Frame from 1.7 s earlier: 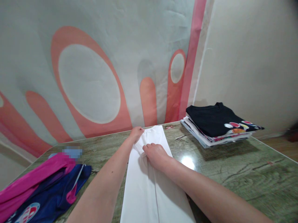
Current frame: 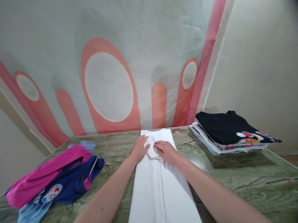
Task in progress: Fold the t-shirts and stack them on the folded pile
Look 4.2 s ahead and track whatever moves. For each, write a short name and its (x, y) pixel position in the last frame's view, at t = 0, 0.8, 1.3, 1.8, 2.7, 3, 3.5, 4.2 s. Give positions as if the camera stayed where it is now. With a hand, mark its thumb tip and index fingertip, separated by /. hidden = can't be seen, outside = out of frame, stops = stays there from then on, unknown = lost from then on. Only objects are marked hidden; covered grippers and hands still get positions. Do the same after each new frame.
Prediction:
white printed t-shirt: (160, 183) (159, 183) (160, 183) (161, 185) (154, 187) (155, 184) (161, 186) (160, 191)
left hand: (149, 144)/(149, 138) (153, 132)/(152, 134) (152, 138)/(154, 138) (161, 153)/(158, 140) (153, 145)/(147, 133) (154, 154)/(152, 143) (157, 171)/(155, 157) outside/(164, 219)
right hand: (159, 149)/(153, 148) (160, 150)/(154, 150) (160, 149)/(155, 151) (166, 146)/(158, 143) (157, 149)/(154, 142) (158, 149)/(153, 143) (158, 152)/(155, 143) outside

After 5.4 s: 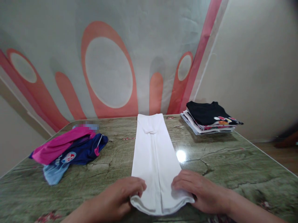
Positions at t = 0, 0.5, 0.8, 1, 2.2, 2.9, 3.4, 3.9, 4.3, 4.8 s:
white printed t-shirt: (154, 155) (154, 147) (155, 149) (155, 149) (154, 145) (153, 169) (152, 151) (151, 143) stops
right hand: (190, 196)/(176, 196) (176, 160)/(171, 157) (175, 160)/(173, 161) (176, 159)/(176, 163) (181, 171)/(166, 161) (194, 214)/(181, 207) (177, 145)/(174, 144) unknown

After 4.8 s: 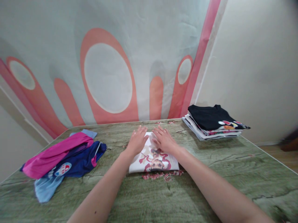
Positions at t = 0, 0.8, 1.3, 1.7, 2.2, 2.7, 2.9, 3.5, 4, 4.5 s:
white printed t-shirt: (153, 154) (153, 151) (136, 149) (140, 152) (153, 145) stops
left hand: (146, 137)/(146, 131) (151, 148)/(152, 145) (152, 151)/(158, 146) (133, 153)/(136, 149) (143, 168)/(146, 148) (136, 162)/(139, 158) (135, 161)/(140, 158) (133, 156)/(137, 154) (130, 156)/(135, 153) (132, 158)/(136, 158)
right hand: (157, 139)/(155, 132) (160, 141)/(162, 133) (158, 141)/(156, 143) (158, 149)/(154, 147) (174, 162)/(167, 153) (173, 158)/(169, 156) (173, 158)/(168, 157) (174, 156)/(169, 155) (172, 160)/(166, 159) (176, 157)/(171, 157)

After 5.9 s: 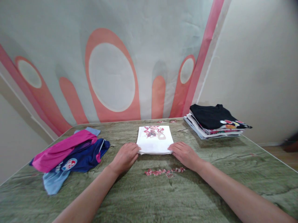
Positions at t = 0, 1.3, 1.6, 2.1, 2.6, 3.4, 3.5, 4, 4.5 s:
white printed t-shirt: (155, 140) (160, 180) stops
left hand: (137, 154)/(141, 152) (144, 151)/(148, 150) (152, 163)/(157, 160) (149, 166)/(156, 163) (151, 162)/(157, 158) (152, 162)/(157, 155) (152, 162)/(158, 156) (152, 163)/(160, 159) (152, 165)/(159, 158)
right hand: (174, 153)/(169, 151) (173, 149)/(167, 148) (165, 163)/(158, 159) (168, 164)/(159, 163) (168, 162)/(159, 156) (167, 160)/(157, 154) (167, 160)/(158, 153) (166, 159)/(158, 152) (167, 165)/(157, 159)

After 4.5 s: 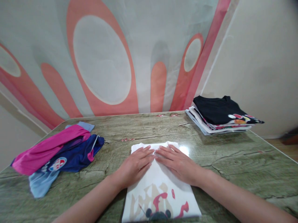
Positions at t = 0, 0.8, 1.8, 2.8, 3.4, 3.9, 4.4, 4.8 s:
white printed t-shirt: (158, 180) (158, 181) (157, 177) (161, 184) (159, 176) (156, 157) (167, 153) (235, 103)
left hand: (150, 166)/(157, 158) (138, 150)/(142, 144) (134, 144)/(134, 147) (138, 153)/(134, 153) (139, 148)/(136, 144) (138, 148)/(136, 149) (150, 141)/(146, 140) (210, 94)/(203, 95)
right hand: (166, 166)/(155, 159) (169, 157)/(161, 147) (176, 145)/(173, 142) (175, 149)/(176, 147) (176, 147)/(174, 140) (177, 146)/(174, 145) (185, 140)/(184, 142) (258, 93)/(252, 94)

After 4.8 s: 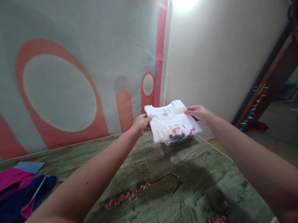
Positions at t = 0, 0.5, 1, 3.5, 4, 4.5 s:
navy t-shirt with round logo: (23, 199) (23, 199) (23, 199) hidden outside outside
light blue garment: (29, 167) (29, 167) (29, 167) (29, 167) outside (95, 144)
left hand: (156, 118)/(153, 118) (167, 116)/(165, 116) (165, 122)/(164, 122) unknown
right hand: (184, 113)/(183, 114) (185, 115)/(186, 115) (189, 117)/(188, 118) (140, 162)/(136, 161) (141, 163)/(137, 161) (142, 160)/(139, 159)

